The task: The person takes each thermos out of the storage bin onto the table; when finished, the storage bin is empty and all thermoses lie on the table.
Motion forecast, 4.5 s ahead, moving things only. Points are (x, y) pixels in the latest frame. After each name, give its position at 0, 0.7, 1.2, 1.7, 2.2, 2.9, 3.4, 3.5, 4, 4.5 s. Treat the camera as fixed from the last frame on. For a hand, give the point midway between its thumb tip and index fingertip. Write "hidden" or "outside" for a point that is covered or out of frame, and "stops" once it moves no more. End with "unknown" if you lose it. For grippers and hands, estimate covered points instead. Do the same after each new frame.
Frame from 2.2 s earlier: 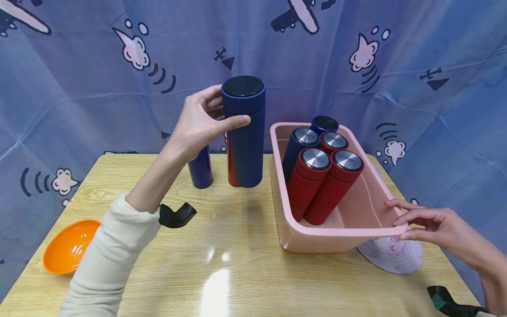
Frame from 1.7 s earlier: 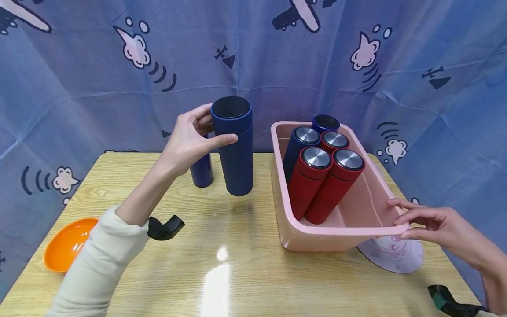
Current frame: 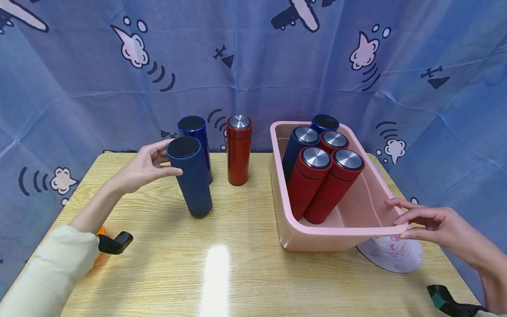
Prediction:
left hand: (193, 156) (187, 157) (187, 158) (185, 166) (184, 161) (147, 142) (160, 139) (172, 143) (252, 161) (290, 143)

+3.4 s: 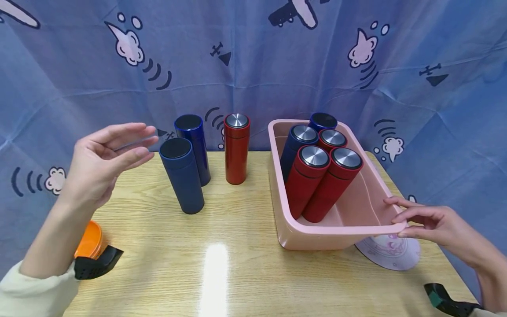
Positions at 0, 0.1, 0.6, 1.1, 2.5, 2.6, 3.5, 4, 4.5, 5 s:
matte navy thermos with silver lid: (292, 155) (292, 155) (292, 155) (292, 155) (292, 155) (293, 155) (293, 152) (294, 146) (296, 131) (296, 115)
left hand: (155, 139) (168, 143) (250, 160) (288, 142) (309, 139) (309, 139) (309, 136) (308, 125) (308, 107) (308, 87)

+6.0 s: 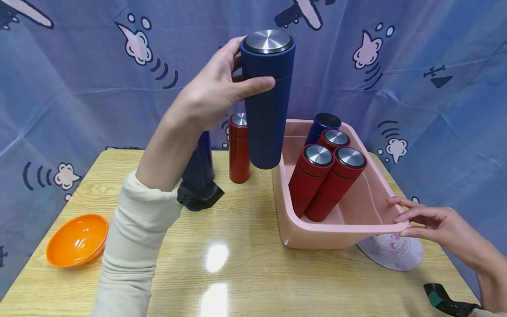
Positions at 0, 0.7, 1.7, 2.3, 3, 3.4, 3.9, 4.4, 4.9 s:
matte navy thermos with silver lid: (267, 100) (250, 161) (242, 181) (245, 181) stops
left hand: (277, 65) (260, 136) (252, 159) (251, 166) (248, 162) (249, 163) (246, 166) (232, 178) (253, 178)

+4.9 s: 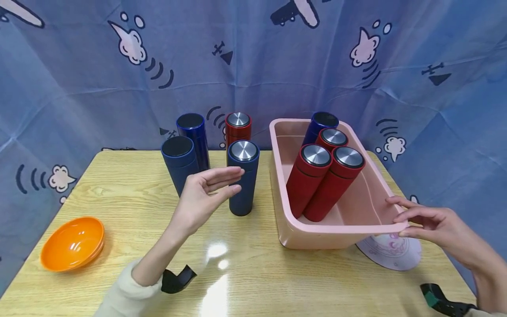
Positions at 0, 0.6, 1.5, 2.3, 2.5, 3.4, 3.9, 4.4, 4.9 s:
matte red thermos with silver lid: (306, 181) (306, 181) (305, 181) (310, 184) (307, 181) (305, 166) (296, 149) (263, 144) (237, 180)
left hand: (250, 179) (309, 173) (325, 156) (330, 170) (328, 167) (323, 144) (307, 122) (266, 118) (249, 159)

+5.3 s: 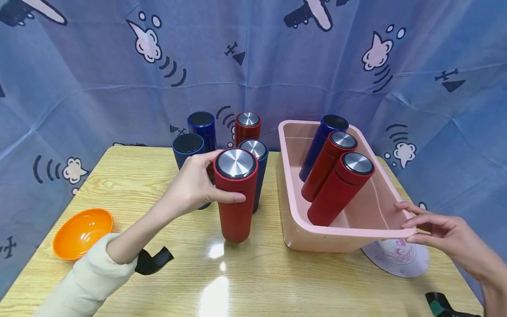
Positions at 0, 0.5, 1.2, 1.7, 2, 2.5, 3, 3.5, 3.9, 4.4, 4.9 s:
matte red thermos with silver lid: (235, 196) (228, 206) (242, 206) (250, 207) stops
matte red thermos with silver lid: (340, 189) (340, 189) (340, 189) (340, 189) (340, 189) (340, 189) (340, 189) (340, 189) (340, 189) (343, 187) (349, 193)
left hand: (251, 178) (245, 192) (258, 194) (264, 196) (264, 196) (239, 195) (242, 211) (347, 215) (348, 173) (353, 173) (360, 187)

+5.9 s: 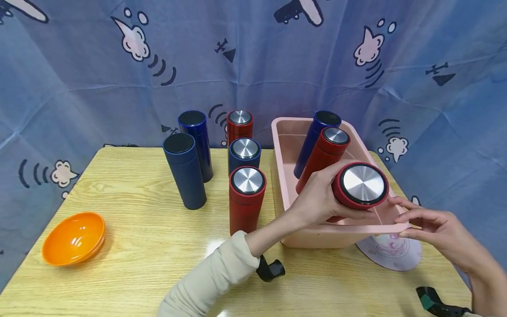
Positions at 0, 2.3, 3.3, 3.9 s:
matte red thermos with silver lid: (353, 192) (236, 200) (195, 222) (169, 215)
left hand: (374, 190) (236, 181) (209, 207) (182, 201)

